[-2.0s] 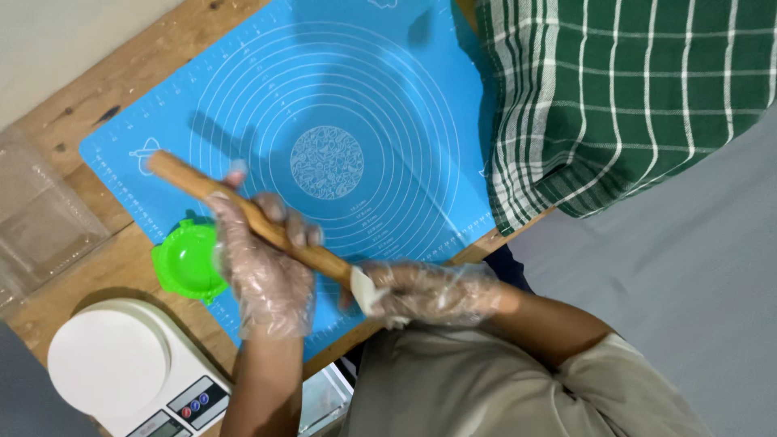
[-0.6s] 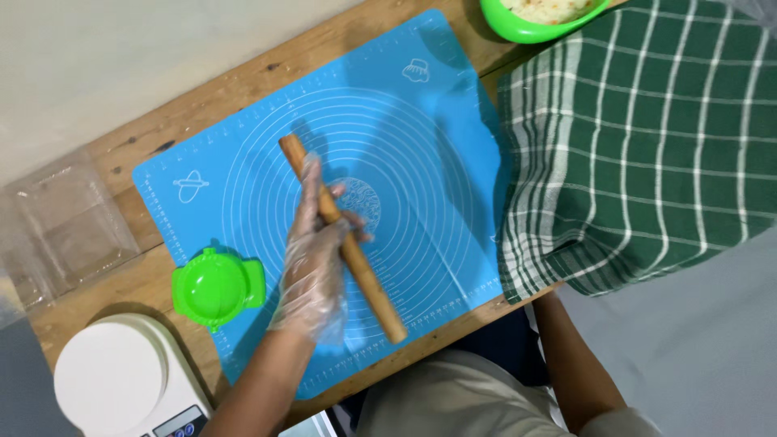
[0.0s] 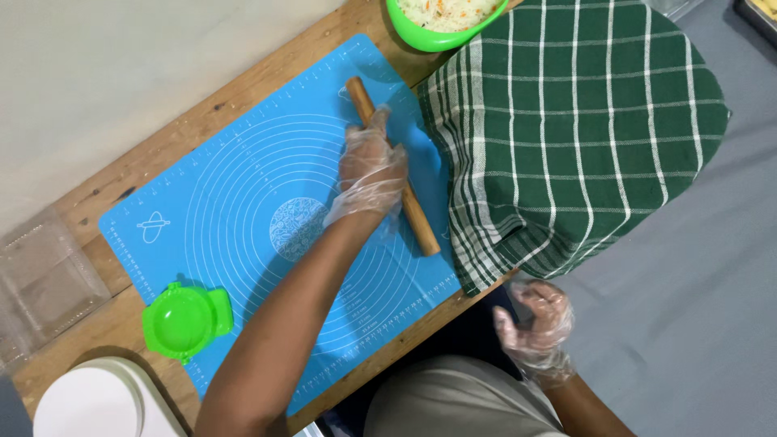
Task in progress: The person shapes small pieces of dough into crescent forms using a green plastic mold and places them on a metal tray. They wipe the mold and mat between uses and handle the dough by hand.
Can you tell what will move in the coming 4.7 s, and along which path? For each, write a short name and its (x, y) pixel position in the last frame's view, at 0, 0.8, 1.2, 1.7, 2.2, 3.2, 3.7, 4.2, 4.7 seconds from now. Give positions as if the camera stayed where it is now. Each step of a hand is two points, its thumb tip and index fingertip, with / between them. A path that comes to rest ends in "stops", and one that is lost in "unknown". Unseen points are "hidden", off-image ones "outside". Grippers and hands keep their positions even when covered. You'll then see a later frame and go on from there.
wooden rolling pin: (392, 168) (365, 170) stops
green checkered towel: (571, 140) (578, 133) (591, 141) (589, 134) (580, 142) (546, 149) (562, 151) (572, 139) (558, 124)
left hand: (394, 152)/(380, 109) (453, 238)/(455, 173) (511, 233)/(529, 200) (491, 213)/(504, 194) (491, 217)/(505, 202) (500, 243)/(510, 226) (506, 256)/(513, 224) (501, 229)/(508, 212) (507, 218)/(490, 165)
right hand: (494, 300)/(516, 284) (504, 249)/(514, 251) (489, 299)/(494, 293) (493, 258)/(492, 246) (577, 160)/(573, 146) (594, 122)/(595, 111) (593, 120)/(594, 109) stops

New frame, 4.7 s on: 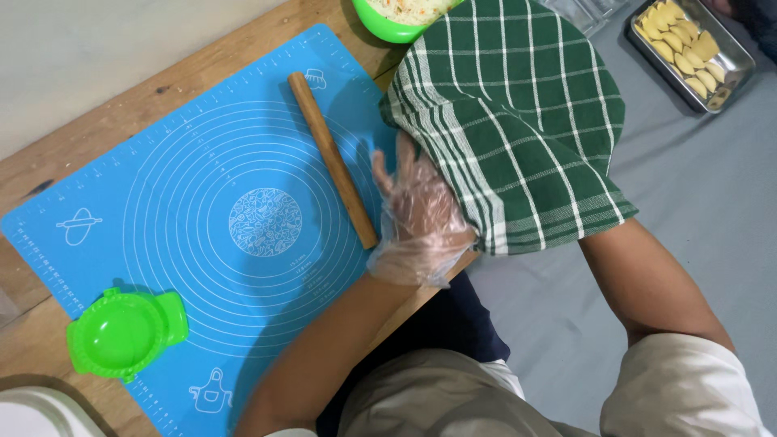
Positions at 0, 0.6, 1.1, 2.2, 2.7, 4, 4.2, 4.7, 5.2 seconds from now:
green checkered towel: (510, 127) (510, 114) (520, 111) (547, 125) (547, 130) (545, 147) (544, 151) (491, 151) (412, 295)
left hand: (476, 212)/(456, 162) (479, 162)/(457, 125) (455, 147)/(450, 145) (468, 148)/(460, 152) (472, 157)/(463, 153) (462, 130)/(461, 147) (468, 111)/(454, 134) (358, 146)/(348, 136) outside
right hand: (534, 122)/(533, 114) (526, 113)/(527, 103) (537, 116)/(536, 105) (581, 143)/(580, 127) (559, 146)/(559, 130) (519, 196)/(522, 179) (502, 204)/(504, 187) (445, 290)/(433, 276) (389, 397)/(366, 382)

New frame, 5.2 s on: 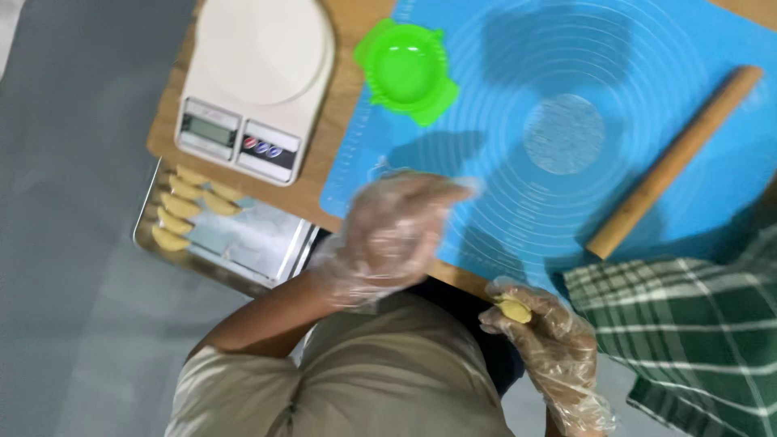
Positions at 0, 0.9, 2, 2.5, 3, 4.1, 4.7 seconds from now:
green checkered towel: (692, 340) (692, 340) (692, 340) (692, 340) (692, 340) outside outside
larger yellow dough piece: (515, 311) hidden (427, 264) (225, 67) (253, 46) stops
left hand: (435, 191)/(459, 182) (259, 185)/(250, 160) (420, 263)/(413, 245) (209, 72)/(187, 55) (393, 204)/(390, 181) (698, 357)/(769, 295) outside
right hand: (504, 320)/(510, 294) (479, 253)/(474, 241) (438, 285)/(449, 251) (510, 256)/(524, 241) (550, 305)/(562, 303) (607, 377)/(642, 384) (598, 346)/(622, 337)

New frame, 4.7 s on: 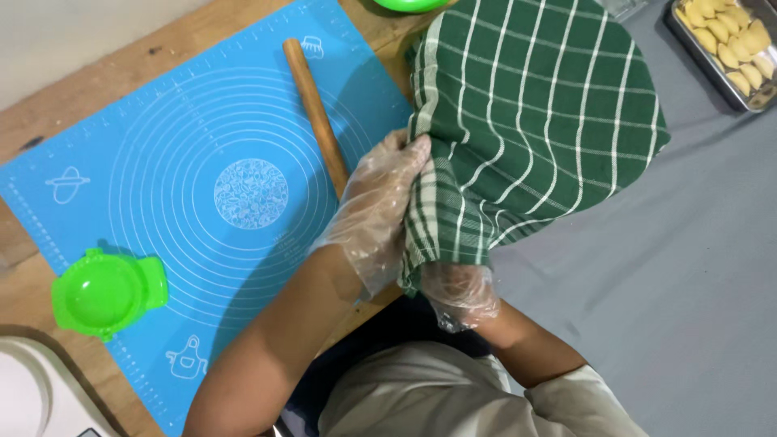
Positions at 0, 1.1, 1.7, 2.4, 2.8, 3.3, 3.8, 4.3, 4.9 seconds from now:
green checkered towel: (528, 121) (523, 127) (517, 121) (526, 112) (523, 105) (523, 114) (525, 115) (520, 116) (525, 121)
left hand: (428, 134)/(446, 132) (453, 194)/(473, 208) (479, 172)/(476, 170) (487, 140)/(477, 139) (481, 134)/(474, 134) (479, 137)/(470, 138) (475, 128)/(469, 126) (475, 130)/(469, 124) (480, 135)/(472, 122)
right hand: (415, 237)/(412, 217) (480, 112)/(473, 93) (467, 112)/(458, 92) (530, 92)/(526, 71) (534, 94)/(530, 74) (545, 106)/(539, 84) (537, 110)/(531, 89) (537, 126)/(534, 103) (545, 149)/(539, 125)

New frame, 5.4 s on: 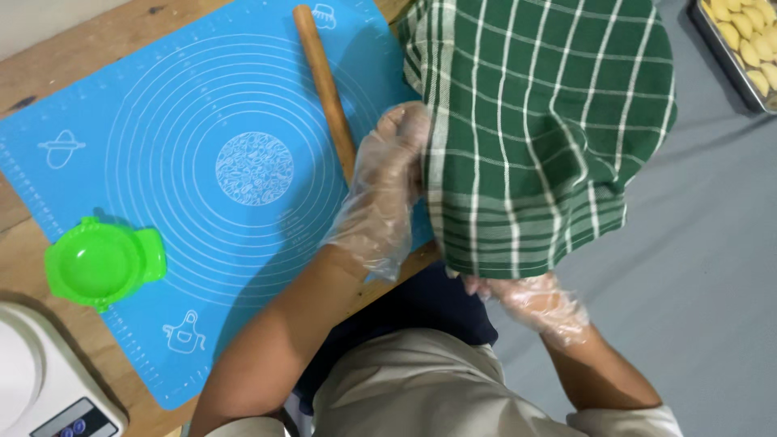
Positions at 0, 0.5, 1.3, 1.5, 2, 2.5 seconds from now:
green checkered towel: (534, 127) (254, 305) stops
smaller yellow dough piece: hidden (431, 327) (34, 384) (44, 389) stops
left hand: (420, 120)/(432, 112) (321, 260)/(309, 234) outside outside outside outside
right hand: (474, 252)/(459, 246) (407, 344)/(390, 336) outside outside (44, 351)/(28, 344) (126, 300)/(114, 292)

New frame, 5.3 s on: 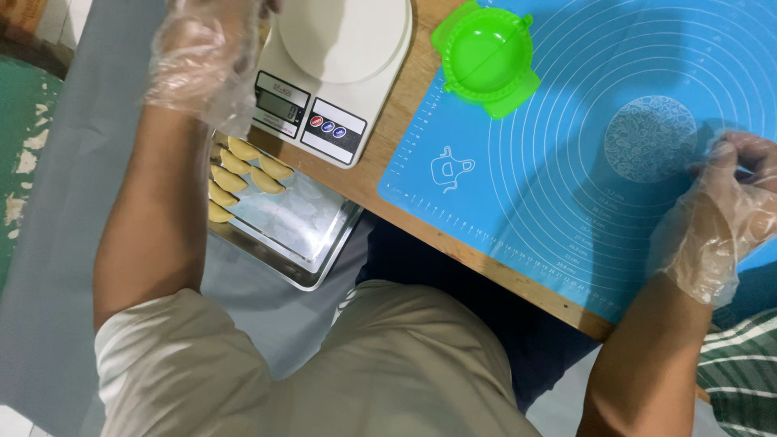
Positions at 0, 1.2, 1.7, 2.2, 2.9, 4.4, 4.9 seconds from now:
larger yellow dough piece: (347, 18) (347, 18) (347, 18) (350, 12) outside (671, 144) (682, 153)
right hand: (723, 148)/(722, 142) (707, 154)/(710, 139) (704, 155)/(710, 143) (692, 162)/(690, 155) (760, 208)/(769, 193) (704, 137)/outside (747, 132)/(775, 105)

